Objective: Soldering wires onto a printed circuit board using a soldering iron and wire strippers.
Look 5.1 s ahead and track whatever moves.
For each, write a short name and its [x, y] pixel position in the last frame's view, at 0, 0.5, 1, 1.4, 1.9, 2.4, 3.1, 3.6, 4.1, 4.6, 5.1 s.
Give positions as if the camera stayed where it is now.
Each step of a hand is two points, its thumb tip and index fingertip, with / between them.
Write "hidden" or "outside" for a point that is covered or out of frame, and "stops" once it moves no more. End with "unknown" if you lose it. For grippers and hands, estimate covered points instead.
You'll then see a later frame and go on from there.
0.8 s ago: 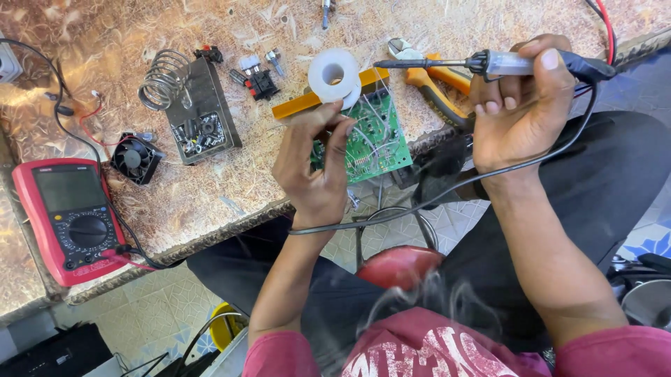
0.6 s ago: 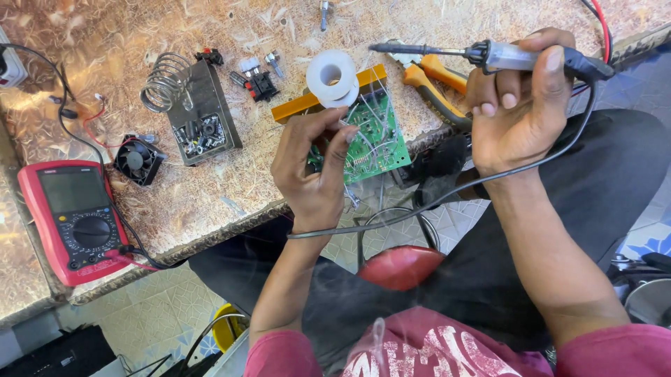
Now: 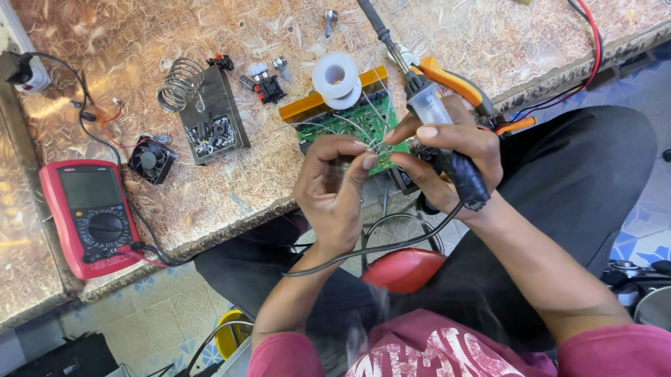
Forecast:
soldering iron: [425, 102] [419, 104] [417, 102] [415, 102] [424, 94] [447, 68] [440, 69] [444, 70] [477, 64] [492, 70] [472, 90]
thin grey wire: [380, 150] [379, 163] [382, 159] [377, 149] [381, 143] [367, 137] stops
left hand: [368, 152]/[360, 152] [363, 172]/[358, 171] [384, 166]/[370, 170] [379, 157]/[373, 155] [378, 149]/[371, 145] [358, 129]/[356, 129] [341, 118]/[343, 118] [333, 119]/[332, 119] [348, 114]/[347, 118] [344, 114]/[345, 114] [342, 112]/[344, 111]
right hand: [401, 159]/[426, 138] [405, 154]/[419, 141] [404, 153]/[418, 139] [403, 151]/[418, 137] [401, 138]/[421, 120] [414, 118]/[441, 97] [406, 117]/[433, 94] [409, 116]/[435, 97] [496, 109]/[489, 84] [543, 81]/[505, 74] [515, 90]/[493, 93]

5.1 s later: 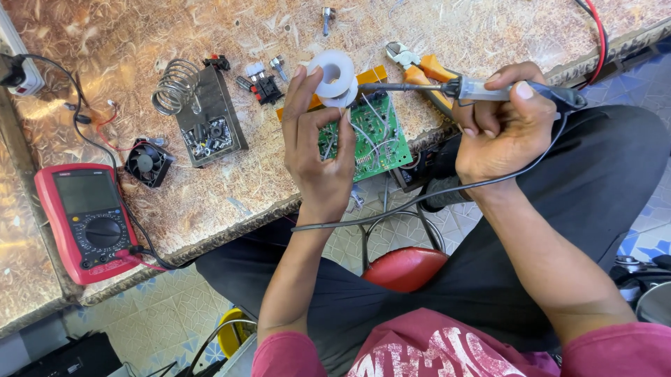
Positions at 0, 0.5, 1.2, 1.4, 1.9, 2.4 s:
right hand: [518, 90]/[496, 93] [507, 90]/[488, 92] stops

